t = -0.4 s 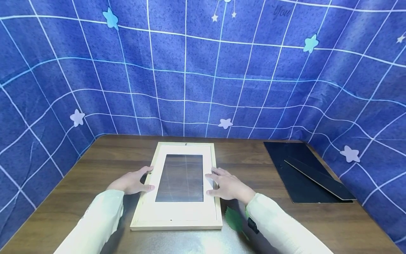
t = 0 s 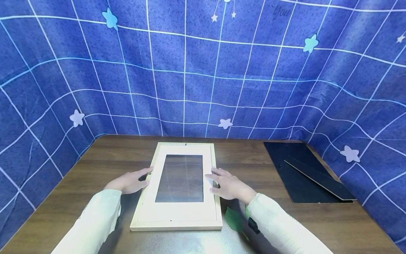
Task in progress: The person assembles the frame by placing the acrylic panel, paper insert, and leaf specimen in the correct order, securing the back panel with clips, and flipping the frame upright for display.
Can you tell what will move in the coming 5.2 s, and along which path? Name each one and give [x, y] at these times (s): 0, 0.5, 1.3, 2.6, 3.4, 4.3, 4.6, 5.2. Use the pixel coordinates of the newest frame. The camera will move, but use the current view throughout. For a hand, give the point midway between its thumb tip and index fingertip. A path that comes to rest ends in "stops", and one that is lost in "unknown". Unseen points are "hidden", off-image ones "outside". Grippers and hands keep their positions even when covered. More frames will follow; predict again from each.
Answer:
right hand: [203, 183] [210, 178] [210, 179] [215, 174] [233, 173] [243, 190] [242, 199] [240, 221]

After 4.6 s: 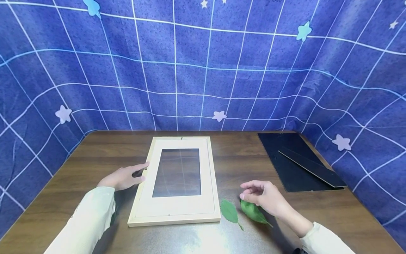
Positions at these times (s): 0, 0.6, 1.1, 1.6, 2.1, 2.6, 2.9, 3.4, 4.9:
small dark green leaf: [229, 211] [229, 211] [229, 211] [229, 212] [232, 195] [226, 181] [223, 177] [209, 166] [177, 162]
right hand: [236, 192] [234, 214] [235, 226] [241, 226] [240, 208] [234, 192] [231, 185] [217, 174] [183, 167]

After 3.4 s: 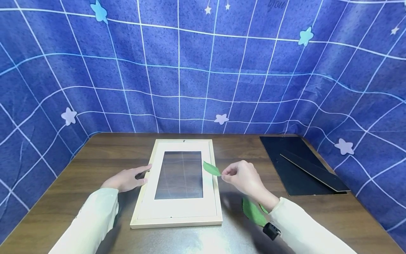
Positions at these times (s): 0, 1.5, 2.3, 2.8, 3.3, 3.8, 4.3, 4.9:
small dark green leaf: [211, 169] [179, 164] [177, 161] stops
right hand: [219, 177] [186, 169] [183, 166] [186, 164] [186, 162] [183, 161] [185, 159] [197, 163]

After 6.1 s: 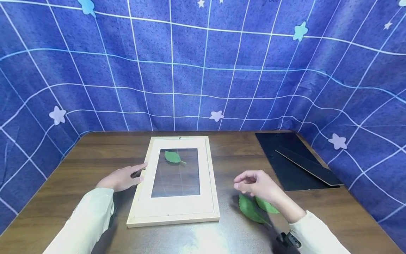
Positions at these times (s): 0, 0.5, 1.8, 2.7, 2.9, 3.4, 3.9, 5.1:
long light green leaf: [251, 210] [251, 210] [250, 208] [247, 201] [244, 194] [232, 183] [216, 175] [180, 167]
right hand: [230, 185] [247, 196] [261, 224] [258, 215] [254, 209] [242, 196] [226, 186] [190, 176]

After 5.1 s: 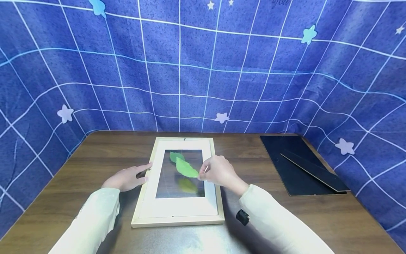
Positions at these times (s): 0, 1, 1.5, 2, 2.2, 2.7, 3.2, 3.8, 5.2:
long light green leaf: [186, 169] [174, 168] stops
right hand: [195, 178] [185, 173] [180, 178] [181, 177] [181, 174] [185, 168] [196, 167] [212, 171] [267, 184]

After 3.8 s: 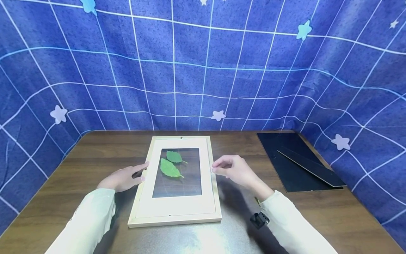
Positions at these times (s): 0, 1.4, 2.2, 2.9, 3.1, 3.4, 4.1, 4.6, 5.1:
long light green leaf: [259, 202] [259, 202] [259, 202] [276, 204] [276, 204] [276, 205] [270, 194] [255, 186] [234, 181]
right hand: [209, 169] [263, 182] [281, 200] [283, 210] [283, 211] [284, 212] [275, 201] [258, 193] [238, 188]

